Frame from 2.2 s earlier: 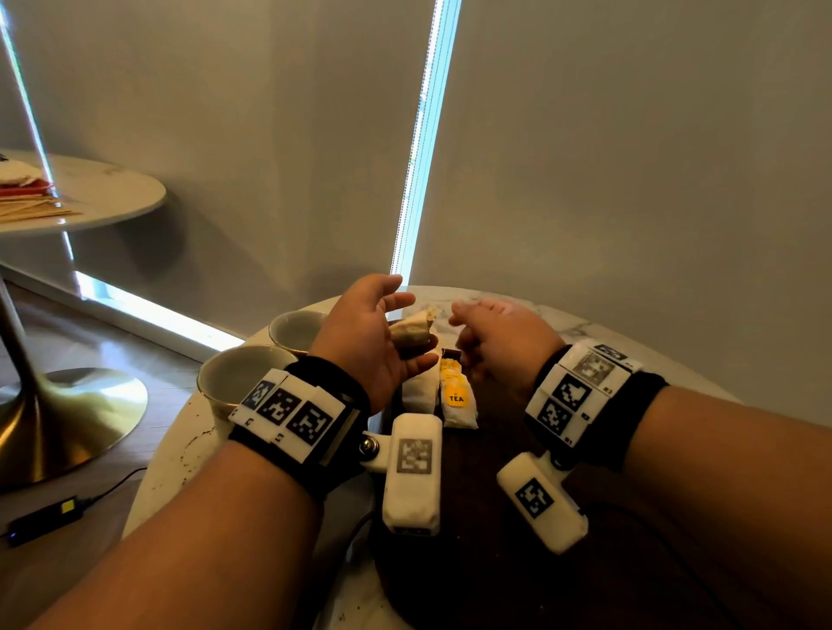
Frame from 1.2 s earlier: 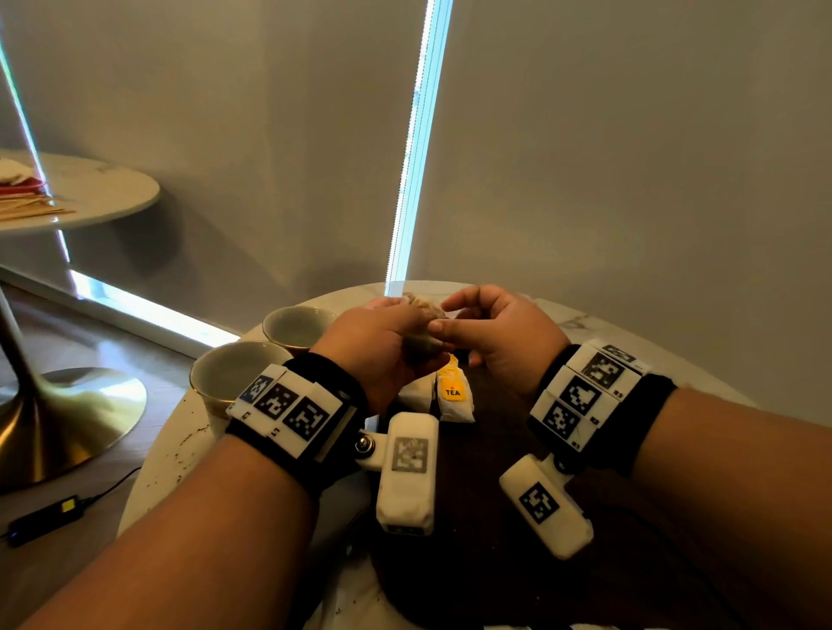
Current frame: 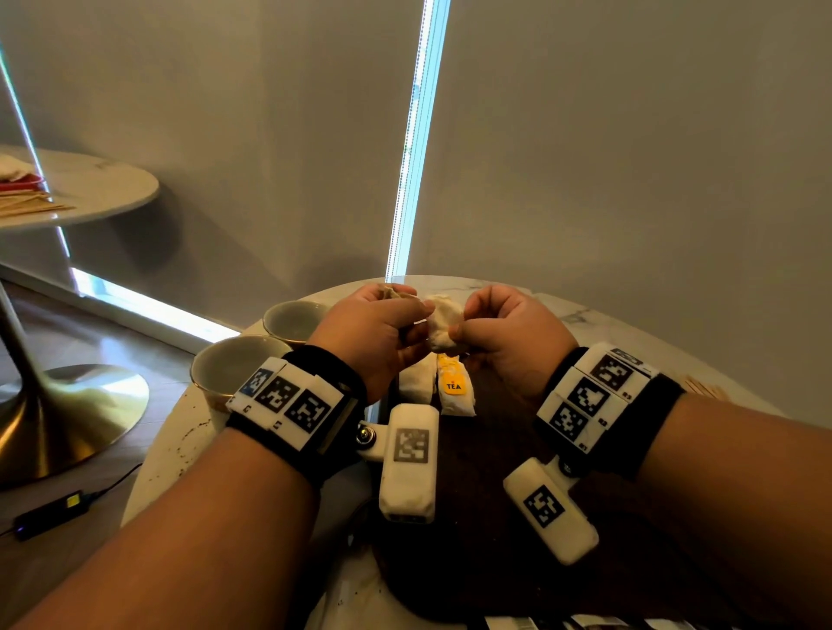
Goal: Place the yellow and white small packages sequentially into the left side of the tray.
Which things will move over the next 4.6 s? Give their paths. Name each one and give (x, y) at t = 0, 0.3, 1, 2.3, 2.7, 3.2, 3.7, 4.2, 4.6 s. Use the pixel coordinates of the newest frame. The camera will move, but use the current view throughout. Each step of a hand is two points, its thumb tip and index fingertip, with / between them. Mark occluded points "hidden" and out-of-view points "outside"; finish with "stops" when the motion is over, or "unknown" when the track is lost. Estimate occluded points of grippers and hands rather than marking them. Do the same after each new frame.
white tea bag: (443, 322) (440, 327) (438, 361) hidden hidden hidden (416, 374) stops
white tea bag: (394, 294) (394, 297) (387, 302) (388, 305) (394, 304) (401, 305) (426, 309) (434, 321) (434, 342)
left hand: (425, 307)/(419, 292) (423, 311)/(419, 294) (386, 281)/(397, 278) (381, 282)/(403, 279) (391, 282)/(416, 276) (393, 281)/(420, 276) (410, 292)/(410, 287) (423, 307)/(420, 297) (393, 265)/(405, 279)
right hand: (452, 336)/(461, 319) (448, 338)/(448, 303) (454, 362)/(432, 343) (429, 387)/(413, 387) (420, 389)/(405, 385) (422, 390)/(403, 381) (450, 287)/(443, 316) (441, 320)/(442, 314) (447, 342)/(443, 334)

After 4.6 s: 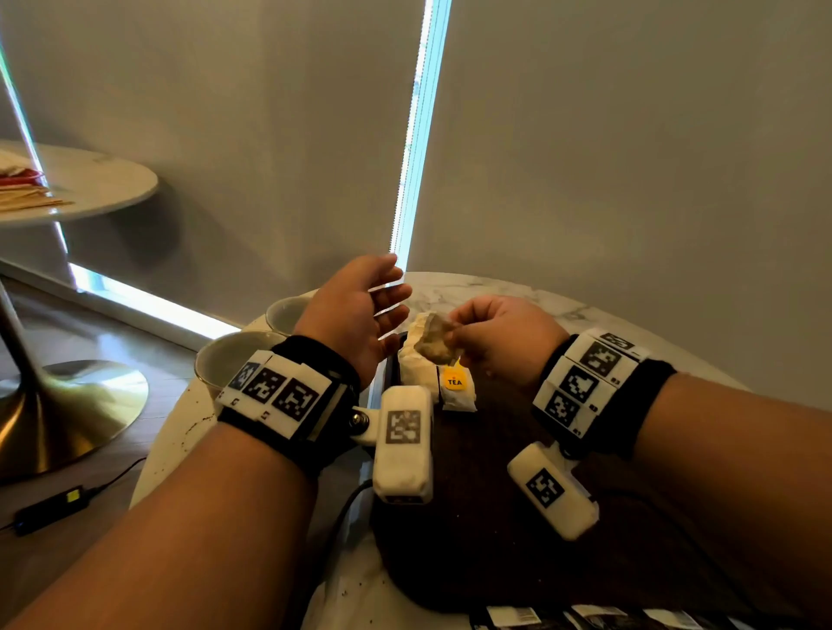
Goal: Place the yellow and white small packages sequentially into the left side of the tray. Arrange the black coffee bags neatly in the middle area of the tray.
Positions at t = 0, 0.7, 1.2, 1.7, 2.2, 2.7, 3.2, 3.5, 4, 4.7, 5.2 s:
white tea bag: (435, 338) (425, 381) (419, 388) stops
left hand: (396, 261)/(407, 276) (405, 284)/(416, 304) (423, 300)/(428, 324) (415, 295)/(425, 316) (424, 304)/(431, 325) (412, 296)/(422, 315) (412, 294)/(423, 313) (415, 292)/(424, 309) (419, 276)/(429, 296) (781, 294)/(795, 318) (726, 374)/(751, 399)
right hand: (449, 338)/(445, 330) (419, 364)/(421, 364) (434, 369)/(430, 377) (431, 372)/(426, 373) (463, 387)/(463, 395) (474, 388)/(451, 388) (489, 377)/(473, 374) (535, 389)/(519, 390) (722, 463)/(691, 461) outside outside

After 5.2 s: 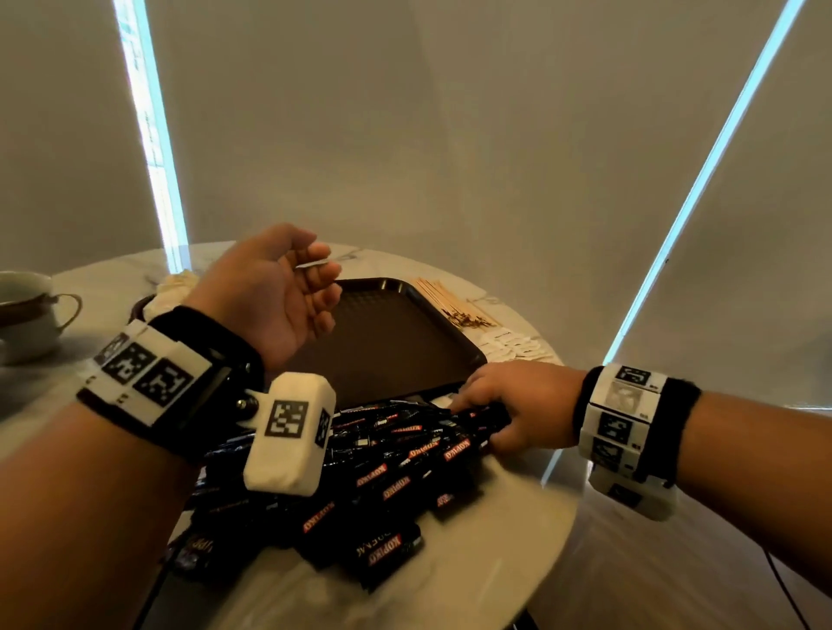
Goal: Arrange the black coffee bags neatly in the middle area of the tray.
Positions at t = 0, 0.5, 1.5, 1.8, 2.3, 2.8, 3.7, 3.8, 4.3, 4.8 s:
stack of black coffee sachets: (486, 417) (497, 402) (406, 272) (348, 301) (341, 309) (326, 298) (348, 307) (353, 305) (336, 305) (318, 294)
few black coffee sachets: hidden (470, 475) (470, 475) (470, 475) (470, 475) (483, 472) (389, 294) (362, 308) hidden hidden
left hand: (313, 238)/(327, 250) (336, 254)/(351, 265) (375, 254)/(378, 295) (329, 252)/(387, 275) (348, 251)/(386, 294) (341, 255)/(343, 266) (371, 265)/(372, 258) (371, 265)/(380, 272) (344, 252)/(391, 277) (323, 240)/(342, 273)
right hand: (482, 438)/(442, 409) (502, 410)/(455, 391) (431, 283)/(398, 244) (346, 349)/(327, 264) (353, 347)/(363, 294) (469, 501)/(465, 431) (386, 300)/(379, 294) (348, 294)/(344, 296) (327, 360)/(327, 282) (446, 437)/(401, 393)

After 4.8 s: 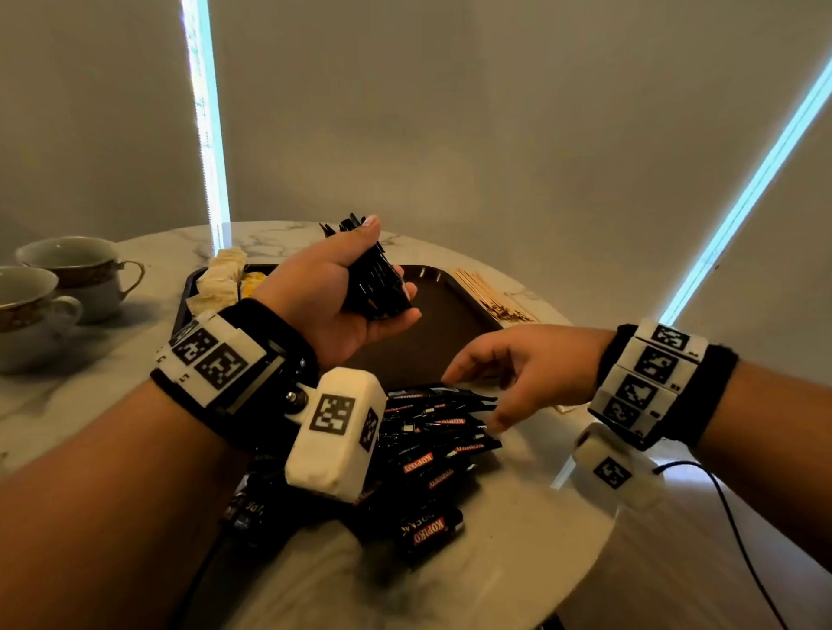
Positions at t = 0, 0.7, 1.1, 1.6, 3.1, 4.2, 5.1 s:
stack of black coffee sachets: (370, 275) (376, 286) (393, 293) (377, 273) (366, 275) (366, 275) (365, 245)
few black coffee sachets: (462, 400) (492, 355) (445, 259) (408, 278) hidden hidden hidden
few black coffee sachets: hidden hidden hidden hidden (469, 414) (512, 281) (403, 248)
left hand: (381, 222)/(394, 256) (391, 237)/(402, 260) (401, 236)/(438, 262) (397, 238)/(419, 249) (391, 247)/(393, 251) (386, 232)/(398, 249) (353, 212)/(405, 227)
right hand: (489, 427)/(444, 380) (502, 359)/(485, 353) (456, 278)/(457, 263) (425, 303)/(416, 268) (489, 420)/(489, 404) (543, 295)/(552, 295) (353, 305)/(400, 230)

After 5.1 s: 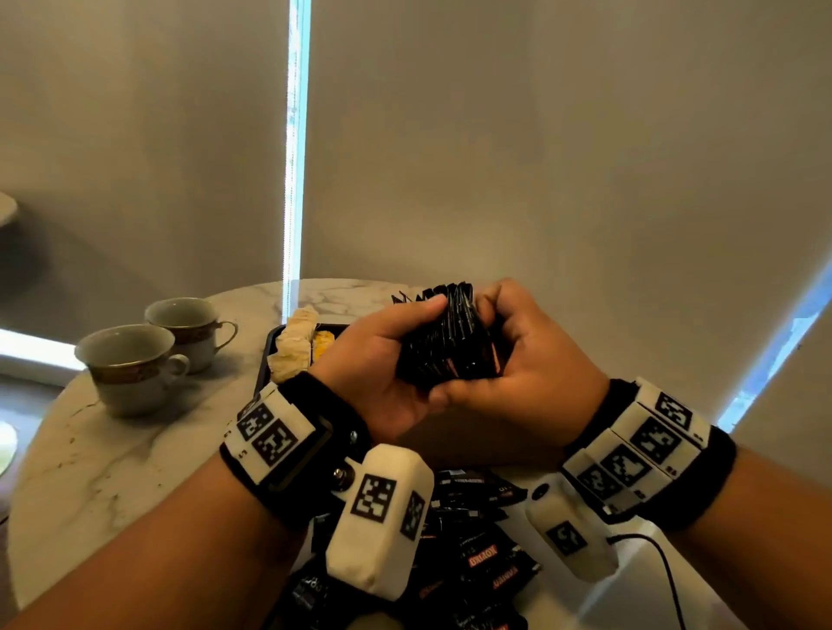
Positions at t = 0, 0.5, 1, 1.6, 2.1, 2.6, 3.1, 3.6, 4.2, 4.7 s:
stack of black coffee sachets: (446, 338) (384, 271) (337, 314) (305, 299) (297, 290) (297, 293) (300, 296) (306, 300) (331, 303) (334, 306)
black coffee sachet with red cup: hidden hidden (359, 299) (388, 300) (354, 342) (352, 344) (352, 345) (351, 347) (355, 333) (355, 333)
left hand: (435, 304)/(481, 319) (383, 230)/(419, 246) (337, 282)/(356, 291) (303, 278)/(323, 283) (289, 268)/(315, 272) (290, 271)/(315, 274) (293, 273)/(316, 275) (300, 276)/(321, 281) (327, 273)/(352, 280) (329, 271)/(360, 285)
right hand: (436, 399)/(480, 328) (382, 305)/(393, 250) (371, 312)/(344, 283) (393, 310)/(381, 308) (377, 350)/(373, 339) (373, 346)/(365, 347) (373, 346)/(368, 347) (378, 346)/(369, 344) (376, 299)/(356, 265) (366, 295)/(360, 279)

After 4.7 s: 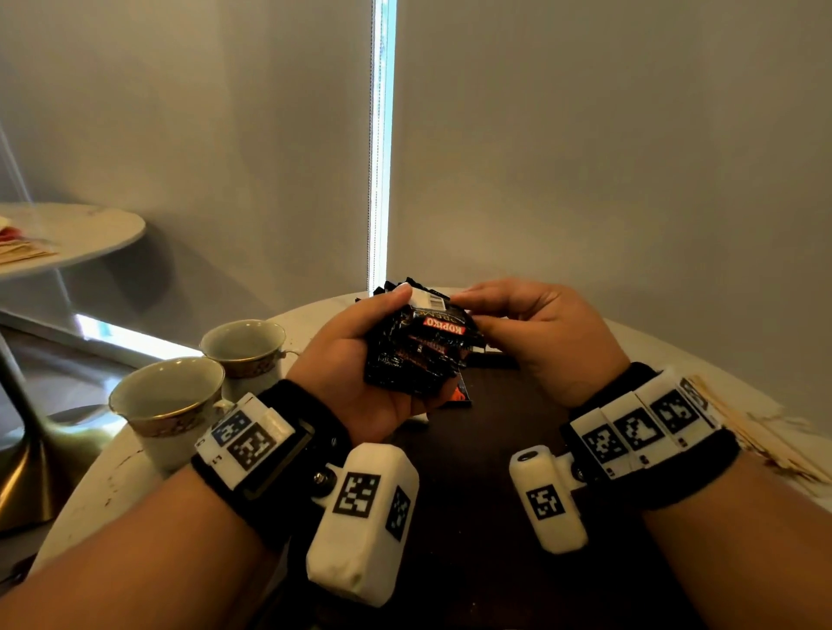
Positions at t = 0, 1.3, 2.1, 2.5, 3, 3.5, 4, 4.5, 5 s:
stack of black coffee sachets: (419, 339) (384, 328) (385, 332) (387, 334) (394, 340) (408, 342) (406, 336) (405, 343) (382, 316)
black coffee sachet with red cup: (439, 316) (485, 382) (485, 385) stops
black coffee sachet with red cup: hidden hidden hidden hidden hidden (425, 318) (439, 332) (447, 311) (468, 353)
left hand: (412, 289)/(455, 308) (387, 286)/(409, 298) (389, 289)/(412, 302) (390, 291)/(415, 305) (397, 303)/(423, 311) (405, 295)/(452, 313) (413, 300)/(444, 305) (413, 335)/(433, 315) (378, 309)/(400, 300)
right hand: (464, 321)/(455, 300) (515, 394)/(502, 377) (497, 372)/(500, 385) (506, 361)/(503, 374) (502, 337)/(493, 329) (461, 338)/(437, 300) (462, 332)/(436, 314) (470, 314)/(454, 297) (490, 365)/(495, 351)

